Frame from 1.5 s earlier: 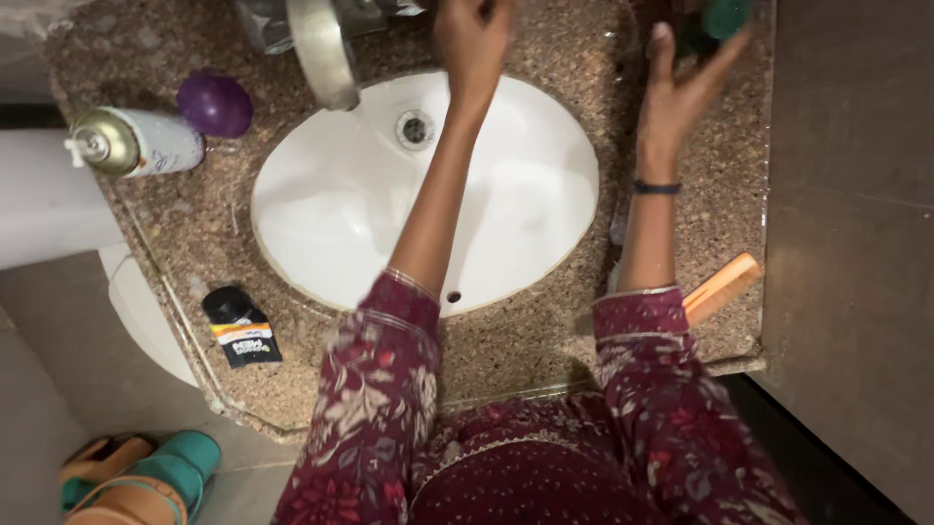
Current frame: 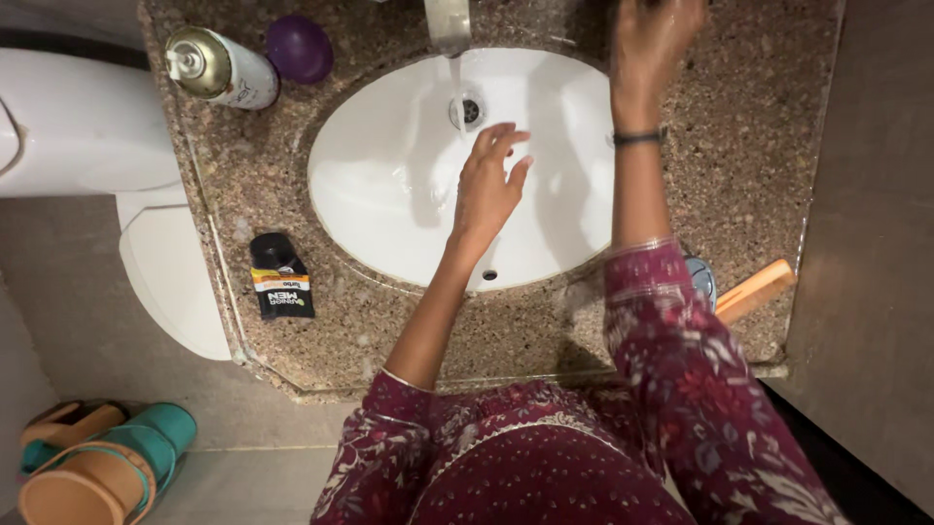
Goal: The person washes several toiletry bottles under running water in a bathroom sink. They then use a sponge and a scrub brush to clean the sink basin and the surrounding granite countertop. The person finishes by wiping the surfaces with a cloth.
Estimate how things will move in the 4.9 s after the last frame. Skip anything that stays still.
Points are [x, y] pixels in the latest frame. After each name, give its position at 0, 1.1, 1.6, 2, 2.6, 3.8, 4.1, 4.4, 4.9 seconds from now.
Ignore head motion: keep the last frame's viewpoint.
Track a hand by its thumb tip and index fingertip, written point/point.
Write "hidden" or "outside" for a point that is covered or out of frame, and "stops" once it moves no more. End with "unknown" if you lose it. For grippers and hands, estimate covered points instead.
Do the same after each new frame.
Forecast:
purple dome cap: [299, 50] [299, 50] [448, 93] [450, 91] [440, 117] [204, 26] [236, 25] [262, 11] [472, 327]
white air freshener spray can: [225, 70] [225, 70] [225, 70] [225, 70] [225, 70] [225, 70] [225, 70] [276, 70] [527, 348]
left hand: [528, 161]/[526, 132] [387, 93]/[368, 59] [405, 72]/[428, 63] [427, 80]/[461, 82] [461, 139]/[458, 91] [246, 51]/outside [266, 51]/outside [291, 51]/outside [500, 340]/[490, 283]
right hand: outside [607, 18]/[620, 12] [464, 149]/[467, 127] [435, 119]/[466, 127] [535, 190]/[537, 184] [541, 270]/[546, 245] [540, 271]/[549, 246] [542, 278]/[550, 251] [557, 321]/[549, 282]

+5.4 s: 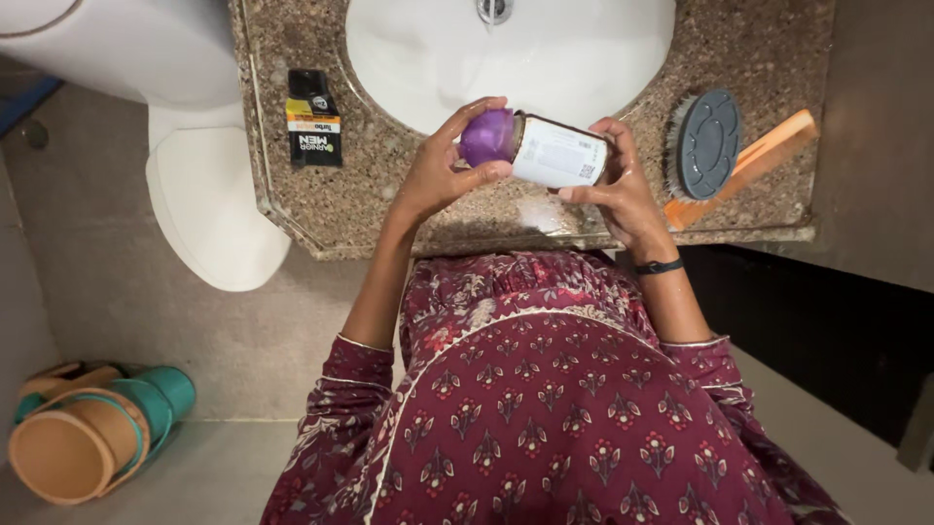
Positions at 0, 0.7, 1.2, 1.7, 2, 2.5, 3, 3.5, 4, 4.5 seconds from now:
purple dome cap: [487, 137] [503, 141] [505, 145] [501, 145] [523, 136] [507, 151] [503, 157] [508, 162] [508, 181] [461, 69]
white air freshener spray can: [559, 153] [581, 145] [574, 145] [568, 145] [583, 148] [573, 162] [569, 163] [571, 164] [565, 174] [530, 20]
left hand: [509, 179]/[502, 107] [518, 152]/[519, 104] [521, 162]/[517, 110] [512, 136]/[516, 109] [549, 151]/[537, 90] [540, 177]/[528, 120] [536, 188]/[530, 127] [539, 185]/[518, 133] [541, 213]/[527, 151] [485, 66]/[466, 46]
right hand: [562, 193]/[589, 126] [579, 187]/[605, 114] [577, 185]/[605, 115] [577, 170]/[601, 110] [607, 129]/[593, 111] [599, 161]/[601, 129] [578, 179]/[595, 132] [578, 173]/[592, 134] [580, 151]/[559, 169] [595, 89]/[577, 82]

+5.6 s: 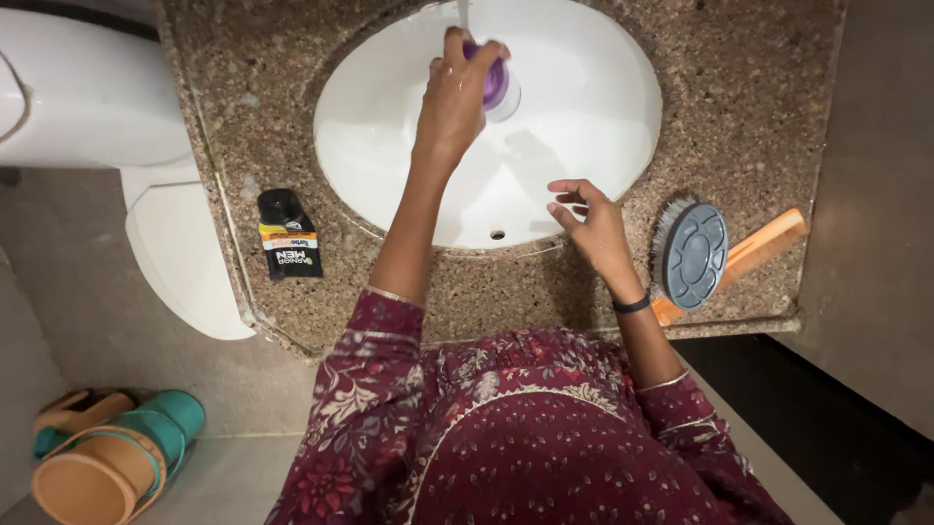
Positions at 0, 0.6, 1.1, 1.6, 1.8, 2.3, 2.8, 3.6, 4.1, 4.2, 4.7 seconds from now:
purple dome cap: [487, 76] [548, 74] hidden hidden hidden hidden hidden hidden hidden hidden hidden
white air freshener spray can: [502, 98] [554, 95] hidden hidden hidden hidden hidden hidden hidden hidden hidden
orange comb: [736, 261] [736, 261] [736, 261] [736, 261] [722, 243] [773, 146] [478, 99] [516, 77] [492, 100] [505, 132] [623, 289]
grey-blue oval scrub brush: [693, 254] [693, 254] [693, 254] [693, 254] [693, 254] [693, 254] [693, 254] [693, 254] [664, 259] [668, 260] [611, 294]
left hand: [471, 95]/[501, 54] [528, 95]/[556, 39] unknown
right hand: [552, 207]/[554, 188] [566, 212]/[570, 189] [601, 197]/[607, 177] [719, 224]/[774, 238] [717, 230]/[769, 237] [797, 162]/[807, 133] [498, 69]/[494, 51] [517, 98]/[546, 74] [648, 298]/[674, 230] [649, 296]/[689, 237] [603, 332]/[621, 302]

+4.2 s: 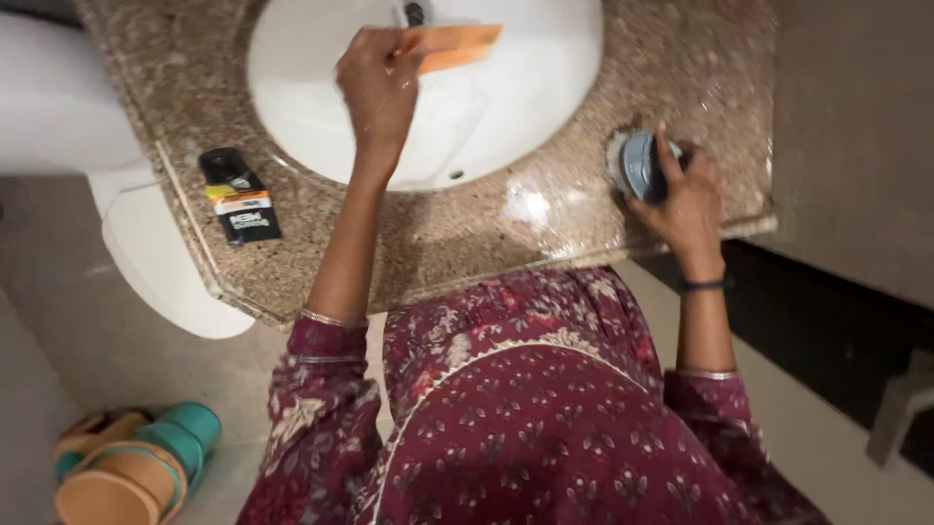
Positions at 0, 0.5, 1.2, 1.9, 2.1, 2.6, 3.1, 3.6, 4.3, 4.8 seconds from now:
orange comb: [445, 48] [604, 207] [618, 226] [623, 223] [622, 224] [633, 223] [634, 227] [644, 221] [638, 224] [595, 201]
grey-blue oval scrub brush: [645, 165] [592, 211] [686, 213] [624, 230] [699, 201] [607, 237] [638, 228] [688, 202] [672, 216] [646, 205]
left hand: [419, 47]/[411, 36] [546, 215]/[534, 194] [575, 267]/[572, 235] [571, 266]/[570, 249] [570, 267]/[570, 250] [572, 263]/[571, 247] [581, 266]/[579, 250] [582, 266]/[581, 250] [579, 263]/[580, 247] [559, 240]/[556, 219]
right hand: [629, 202]/[660, 130] [587, 248]/[599, 212] [650, 240]/[671, 213] [615, 266]/[624, 241] [676, 229]/[698, 204] [608, 261]/[615, 235] [630, 255]/[642, 225] [675, 228]/[694, 201] [655, 245]/[672, 218] [626, 229]/[648, 204]

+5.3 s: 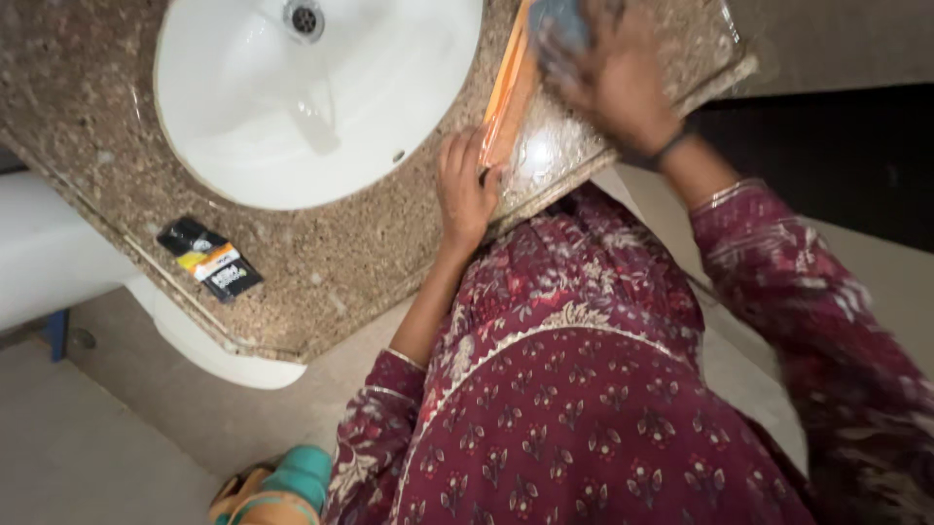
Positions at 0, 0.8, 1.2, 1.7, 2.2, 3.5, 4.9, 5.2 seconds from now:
orange comb: [514, 80] [511, 88] [516, 88] [531, 71] [525, 78] [523, 87] [532, 72] [523, 82]
grey-blue oval scrub brush: [559, 29] [547, 70] [563, 67] [543, 128] [580, 29] [588, 30] [567, 94] [562, 46]
right hand: [548, 75]/[551, 39] [549, 117]/[529, 86] [565, 122]/[553, 91] [560, 158]/[527, 136] [569, 75]/[571, 51] [575, 57]/[578, 26] [576, 135]/[558, 102] [575, 93]/[566, 62]

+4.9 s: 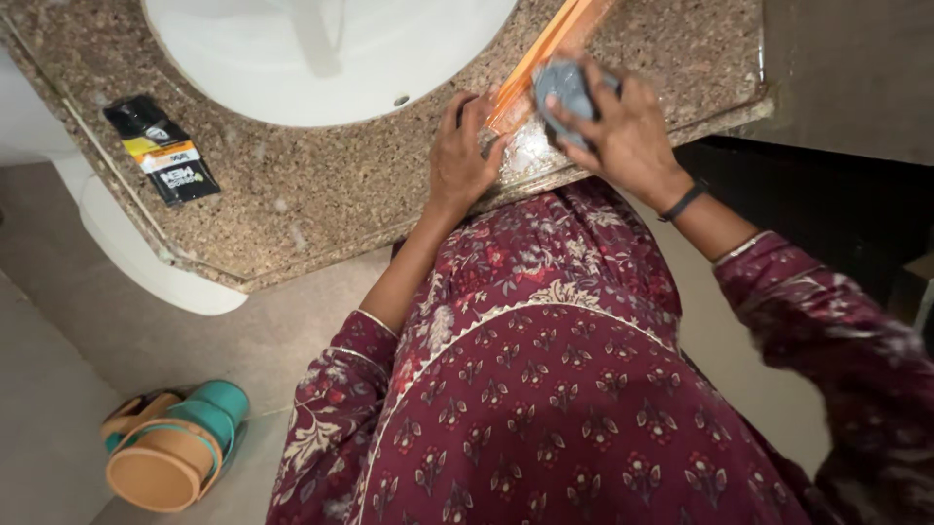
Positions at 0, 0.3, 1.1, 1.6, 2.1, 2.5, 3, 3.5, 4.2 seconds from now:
orange comb: [544, 61] [533, 69] [548, 53] [550, 26] outside outside outside outside outside
grey-blue oval scrub brush: [569, 98] [577, 48] outside outside outside stops
left hand: [504, 143]/[484, 103] [502, 146]/[481, 97] [508, 140]/[480, 100] [488, 122]/[487, 82] outside outside outside outside [265, 1]/outside
right hand: [571, 139]/[562, 100] [580, 96]/[579, 61] [586, 39]/outside outside outside outside outside outside outside

